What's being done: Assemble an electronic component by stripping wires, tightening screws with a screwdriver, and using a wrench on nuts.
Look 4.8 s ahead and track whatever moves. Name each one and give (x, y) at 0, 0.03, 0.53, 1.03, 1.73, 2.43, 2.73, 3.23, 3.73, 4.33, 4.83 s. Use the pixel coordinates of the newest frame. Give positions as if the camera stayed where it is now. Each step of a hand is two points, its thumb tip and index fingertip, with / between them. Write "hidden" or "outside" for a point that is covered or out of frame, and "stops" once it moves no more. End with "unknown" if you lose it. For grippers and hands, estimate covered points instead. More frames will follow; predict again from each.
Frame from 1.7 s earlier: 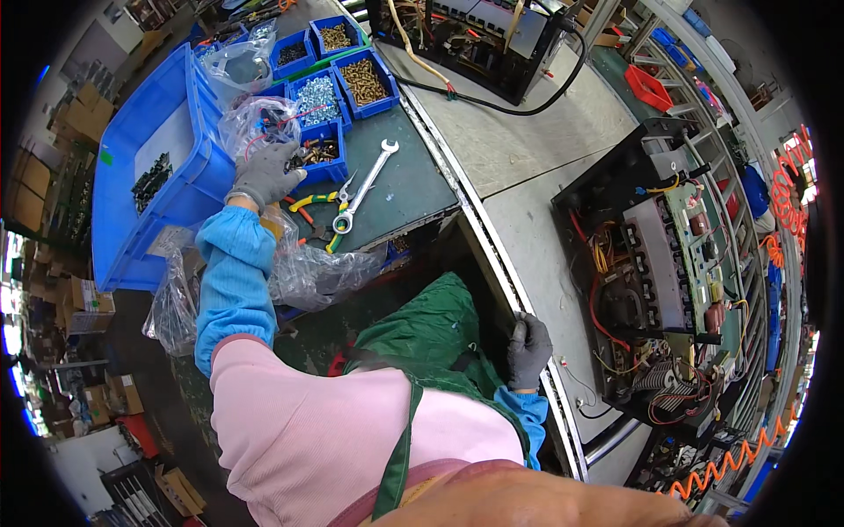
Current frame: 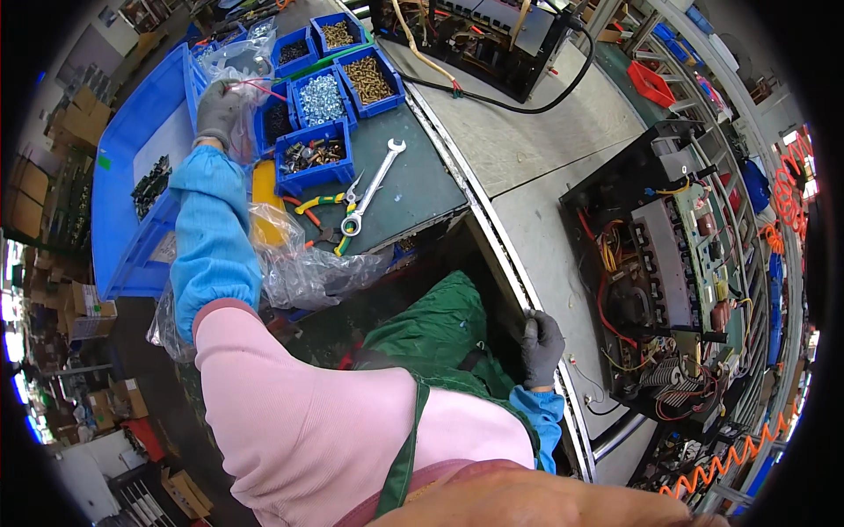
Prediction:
clear plastic bag of red and blue wired parts: (247, 116) (246, 114) (234, 97) (325, 67) (578, 246) (561, 262) (551, 255) (543, 246) (565, 245) (569, 259) (583, 275)
left hand: (246, 93)/(241, 83) (238, 89)/(235, 80) (213, 62)/(220, 58) outside (554, 279)/(586, 276) (544, 257)/(553, 227) (523, 223)/(541, 201) (533, 226)/(552, 205) (540, 201)/(565, 179) (526, 265)/(544, 259) (584, 263)/(612, 252)
right hand: (533, 322)/(533, 314) (533, 321)/(532, 313) (533, 320)/(533, 313) (533, 316)/(534, 305) (558, 312)/(579, 284) (552, 318)/(551, 298) (585, 317)/(585, 297) (549, 262)/(545, 237) (602, 279)/(601, 275) (615, 303)/(616, 295) (615, 300)/(613, 280)

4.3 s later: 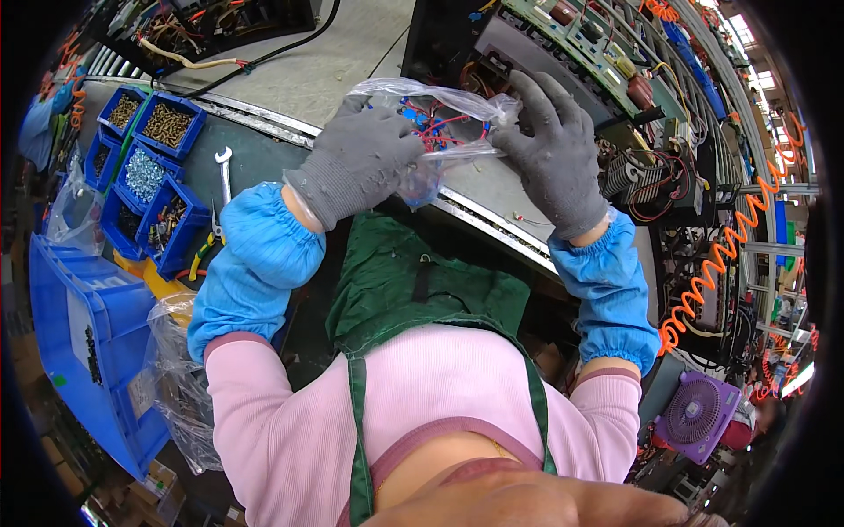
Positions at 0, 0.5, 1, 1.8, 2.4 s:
clear plastic bag of red and blue wired parts: (433, 134) (455, 140) (454, 126) (240, 110) (78, 225)
left hand: (396, 170)/(409, 151) (445, 129)/(465, 99) (379, 70)/(398, 56) (149, 83)/(161, 49) (46, 249)/(45, 239)
right hand: (512, 144)/(508, 136) (510, 141)/(493, 124) (531, 139)/(520, 131) (549, 130)/(553, 91) (529, 154)/(520, 136)

